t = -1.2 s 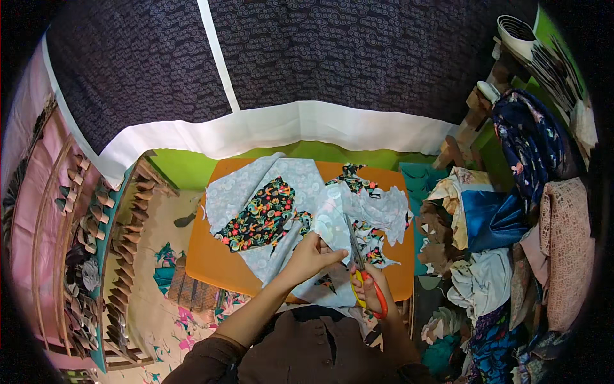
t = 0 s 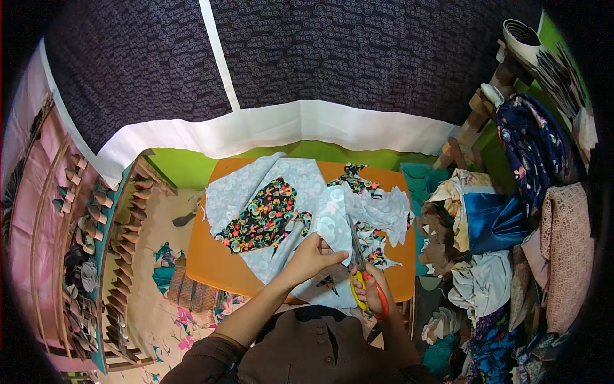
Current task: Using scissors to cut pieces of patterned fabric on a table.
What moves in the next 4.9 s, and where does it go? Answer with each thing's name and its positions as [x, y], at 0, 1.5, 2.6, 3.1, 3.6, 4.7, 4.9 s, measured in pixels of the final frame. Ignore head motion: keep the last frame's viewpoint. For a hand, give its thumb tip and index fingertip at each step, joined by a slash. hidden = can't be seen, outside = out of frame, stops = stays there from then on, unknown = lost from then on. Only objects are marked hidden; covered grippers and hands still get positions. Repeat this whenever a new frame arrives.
scissors with red and yellow handles: [362, 272] [357, 262] [349, 271] stops
floral fabric with pale blue reverse side: [329, 224] [310, 220] [314, 224] [315, 225] [313, 222] [315, 227] [316, 228]
left hand: [347, 254]/[334, 247] [327, 226]/[323, 230] [330, 236]/[323, 232] [333, 238]/[326, 238] [331, 237]/[321, 228] [331, 248]/[321, 252] [335, 254]/[327, 244]
right hand: [374, 271]/[353, 274] [350, 269]/[347, 258] [359, 275]/[336, 266] [360, 275]/[337, 269] [360, 271]/[340, 273] [367, 270]/[345, 276] [370, 274]/[346, 275]

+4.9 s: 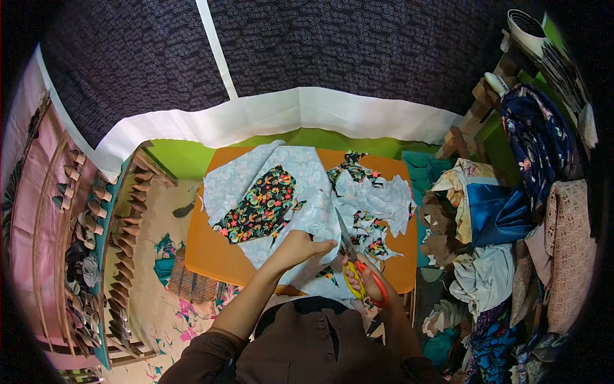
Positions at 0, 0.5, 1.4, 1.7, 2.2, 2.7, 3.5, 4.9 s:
floral fabric with pale blue reverse side: [315, 218] [313, 214] [313, 222] [316, 225] [317, 225] [315, 226] [319, 228] [322, 239]
left hand: [335, 244]/[326, 234] [335, 234]/[325, 224] [333, 246]/[324, 219] [330, 253]/[324, 221] [328, 255]/[315, 194] [328, 256]/[314, 201] [332, 240]/[303, 194] [333, 259]/[310, 202]
right hand: [370, 265]/[345, 266] [365, 269]/[350, 270] [369, 274]/[348, 274] [369, 278]/[347, 278] [366, 273]/[347, 280] [367, 267]/[348, 277] [366, 271]/[347, 276] [363, 277]/[346, 279]

